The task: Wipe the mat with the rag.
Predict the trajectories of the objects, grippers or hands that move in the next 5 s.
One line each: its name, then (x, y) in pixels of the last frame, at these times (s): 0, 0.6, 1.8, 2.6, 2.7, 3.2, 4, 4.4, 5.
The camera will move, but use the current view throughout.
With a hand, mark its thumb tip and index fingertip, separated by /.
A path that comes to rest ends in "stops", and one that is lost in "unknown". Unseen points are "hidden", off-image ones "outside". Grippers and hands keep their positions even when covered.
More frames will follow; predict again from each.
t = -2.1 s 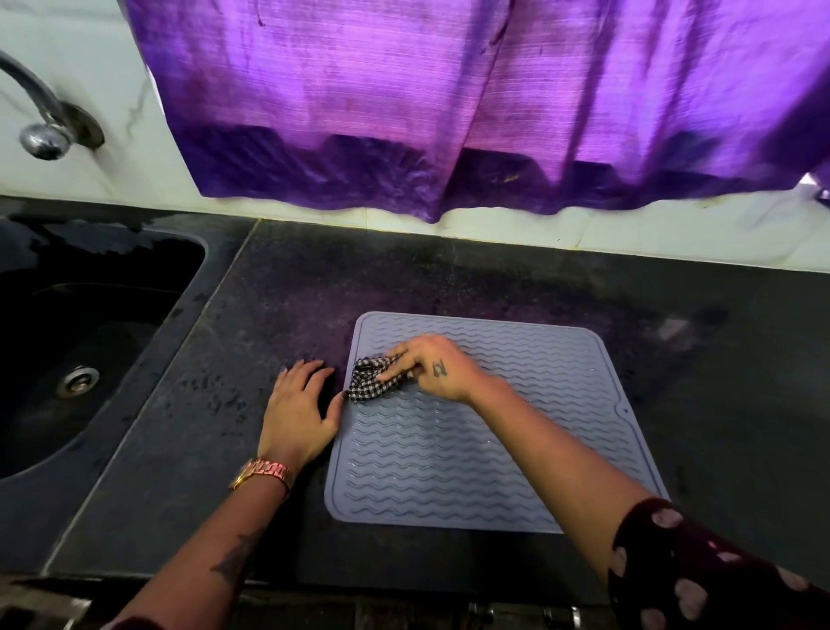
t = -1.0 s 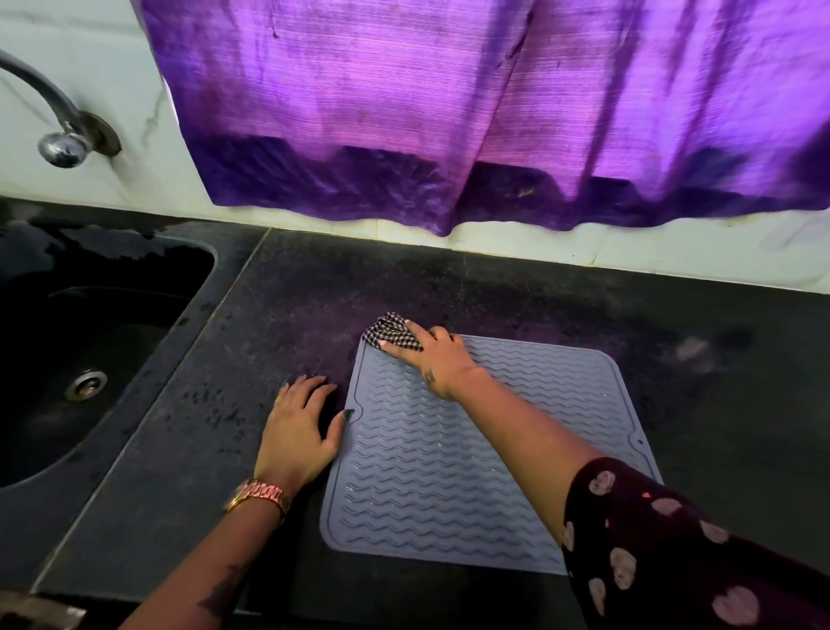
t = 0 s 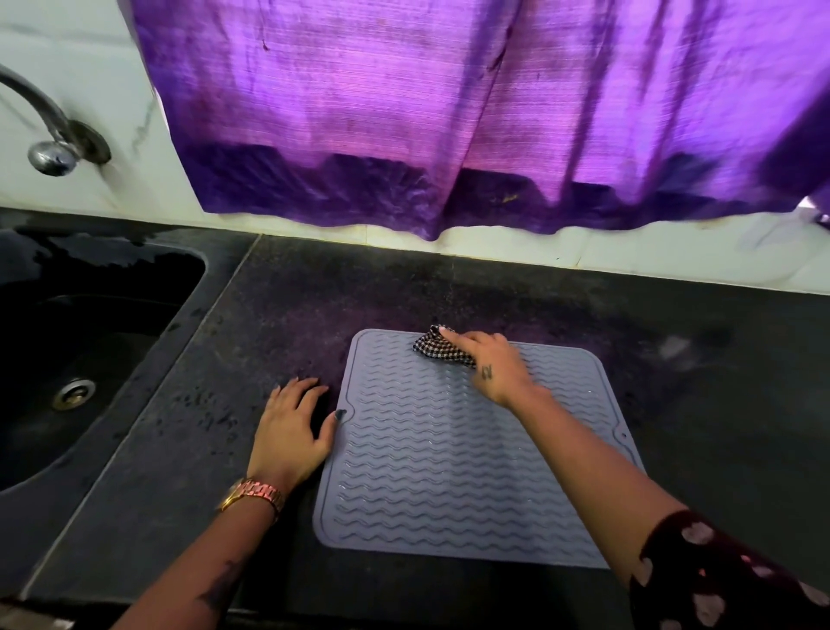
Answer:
black-and-white checkered rag: (442, 346) (430, 388) (434, 448) (437, 485) (435, 484) (438, 505) (472, 555) (498, 548) (507, 512)
left hand: (336, 410)/(324, 388) (338, 413)/(324, 389) (337, 414)/(323, 391) (335, 416)/(323, 392) (335, 416)/(323, 391) (335, 416)/(323, 390) (335, 418)/(323, 391) (338, 415)/(323, 389) (377, 398)/(372, 368)
right hand: (487, 362)/(445, 324) (483, 423)/(434, 377) (497, 484)/(440, 435) (506, 532)/(445, 481) (505, 535)/(443, 483) (508, 544)/(446, 500) (550, 577)/(483, 551) (576, 597)/(513, 554) (582, 540)/(514, 498)

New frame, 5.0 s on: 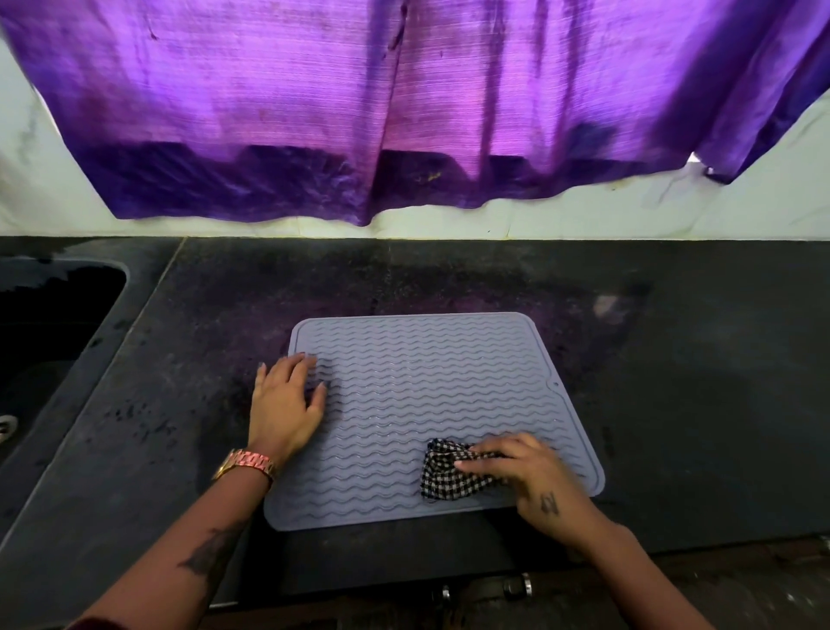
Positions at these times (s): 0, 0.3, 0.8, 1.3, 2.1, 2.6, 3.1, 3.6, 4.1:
black-and-white checkered rag: (454, 469) (445, 437) (440, 395) (442, 364) (427, 331) (427, 319) (457, 317) (472, 325) (474, 354)
left hand: (321, 384)/(313, 356) (352, 382)/(338, 359) stops
right hand: (523, 482)/(458, 455) (498, 462)/(447, 431) (493, 411)/(439, 385) (489, 370)/(443, 342) (468, 341)/(429, 321) (478, 337)/(429, 313) (502, 331)/(461, 307) (507, 334)/(480, 318) (519, 367)/(482, 351)

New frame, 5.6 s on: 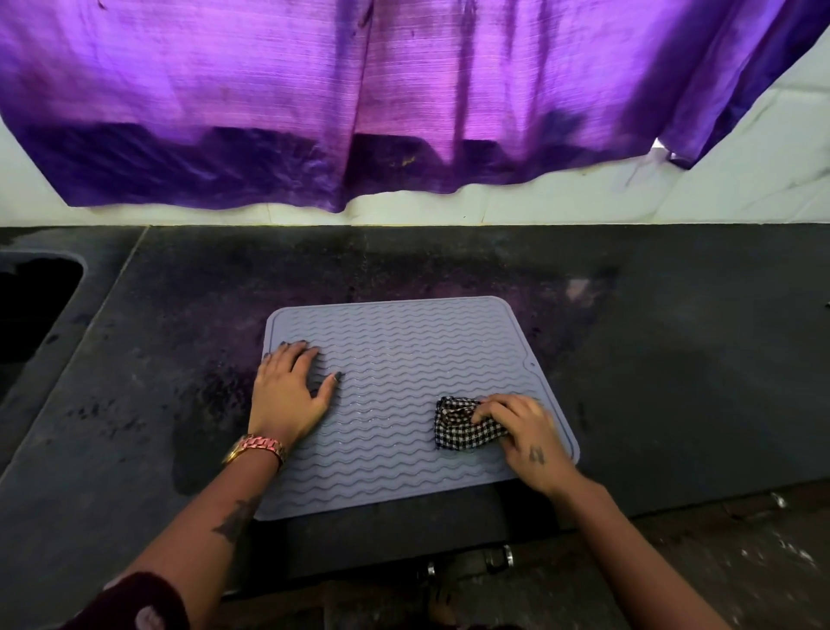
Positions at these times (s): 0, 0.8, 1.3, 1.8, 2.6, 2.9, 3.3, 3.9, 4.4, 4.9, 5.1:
black-and-white checkered rag: (464, 423) (473, 449) (488, 469) (495, 449) (475, 384) (475, 378) (471, 363) (458, 327) (457, 312) (465, 307) (471, 306)
right hand: (512, 443)/(475, 420) (522, 461)/(475, 440) (536, 479)/(498, 455) (545, 464)/(504, 440) (522, 401)/(486, 379) (522, 383)/(482, 368) (511, 365)/(474, 351) (494, 334)/(459, 306) (488, 313)/(455, 290) (489, 307)/(466, 286) (498, 314)/(478, 287)

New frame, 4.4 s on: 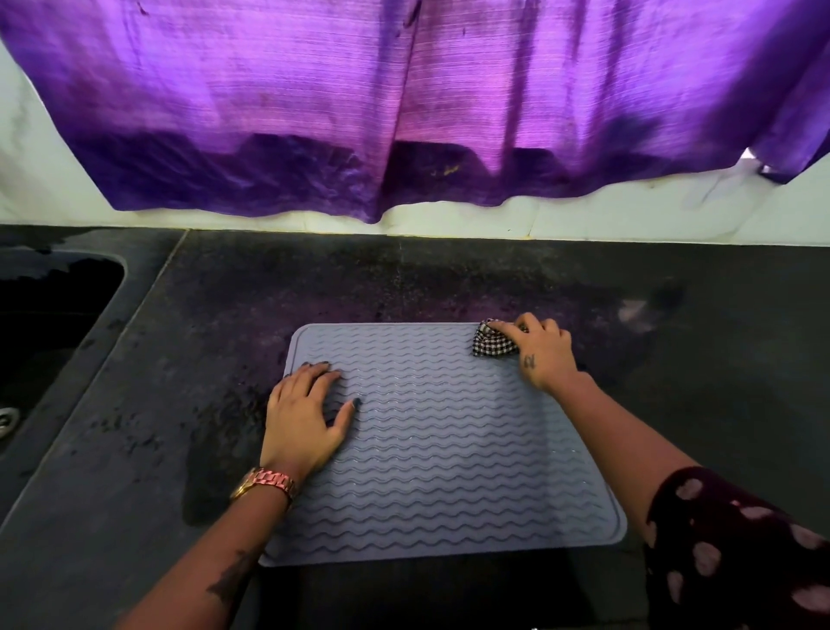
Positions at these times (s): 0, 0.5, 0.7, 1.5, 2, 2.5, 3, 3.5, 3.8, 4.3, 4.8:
black-and-white checkered rag: (493, 339) (503, 333) (509, 332) (533, 335) (540, 353) (541, 398) (559, 438) (546, 467) (503, 469) (404, 483) (321, 499)
left hand: (353, 398)/(336, 375) (353, 398)/(337, 376) (352, 398)/(338, 377) (352, 397)/(339, 375) (352, 399)/(338, 375) (352, 402)/(338, 375) (352, 406)/(337, 373) (307, 417)/(309, 386) (286, 434)/(281, 407) (280, 434)/(282, 404) (271, 428)/(284, 406)
right hand: (528, 343)/(492, 314) (529, 336)/(505, 310) (539, 344)/(519, 312) (558, 348)/(548, 323) (558, 362)/(556, 336) (548, 426)/(561, 383) (573, 471)/(583, 423) (552, 508)/(567, 456) (504, 507)/(527, 457) (399, 523)/(423, 462) (328, 532)/(336, 469)

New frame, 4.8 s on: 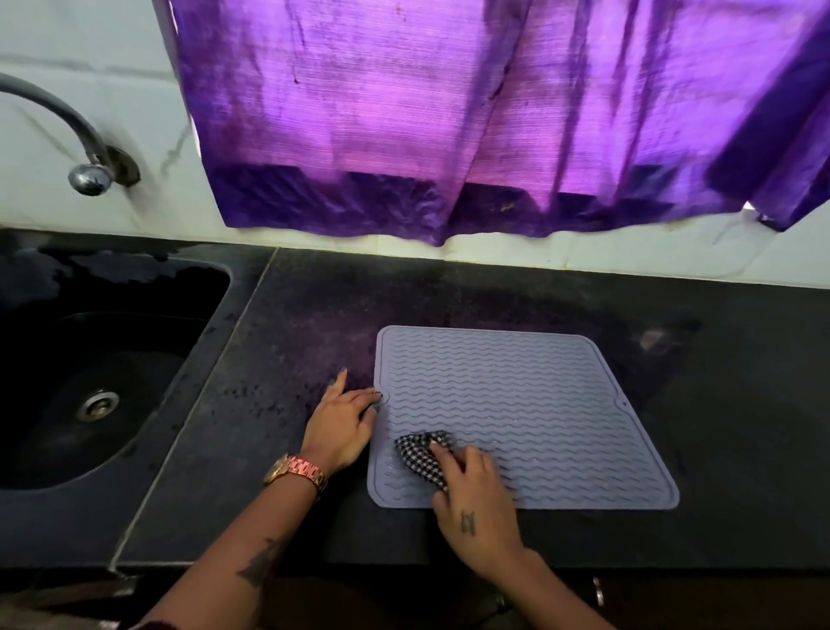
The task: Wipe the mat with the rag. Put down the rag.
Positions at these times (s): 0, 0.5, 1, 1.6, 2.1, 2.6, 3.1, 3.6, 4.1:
black-and-white checkered rag: (423, 456) (388, 459) (511, 452) (457, 463) (365, 447) (408, 416) (389, 392) (328, 375) (341, 350)
left hand: (373, 400)/(379, 386) (365, 382)/(377, 392) (369, 378)/(378, 393) (366, 379)/(375, 390) (362, 371)/(378, 391) (388, 377)/(384, 364) (389, 381)/(399, 383) (315, 360)/(334, 354) (329, 346)/(341, 340)
right hand: (432, 482)/(434, 434) (401, 486)/(397, 437) (550, 476)/(508, 437) (493, 479)/(450, 445) (393, 464)/(371, 427) (417, 400)/(402, 405) (401, 384)/(395, 383) (348, 359)/(354, 348) (322, 353)/(347, 328)

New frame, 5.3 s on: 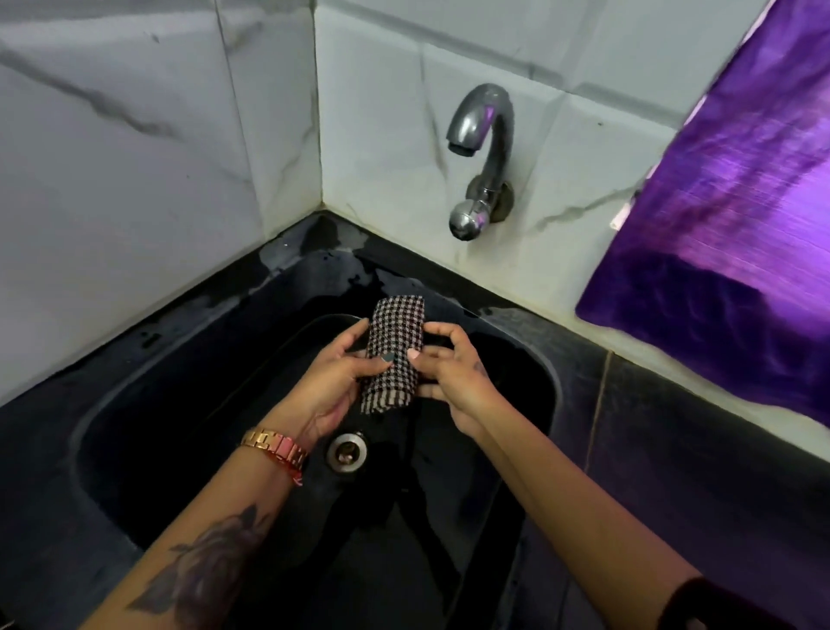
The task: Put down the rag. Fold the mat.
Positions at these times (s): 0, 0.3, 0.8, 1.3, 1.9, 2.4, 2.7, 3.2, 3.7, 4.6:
black-and-white checkered rag: (393, 352) (351, 268) (328, 227) (330, 237) (330, 237) (330, 237) (330, 237) hidden hidden hidden
left hand: (387, 366)/(377, 320) (348, 292)/(339, 255) (322, 249)/(313, 230) (354, 273)/(333, 261) (672, 432)/(626, 379) outside unknown
right hand: (408, 352)/(421, 329) (361, 274)/(375, 258) (335, 252)/(343, 225) (362, 289)/(370, 261) (766, 486)/(717, 436) outside unknown

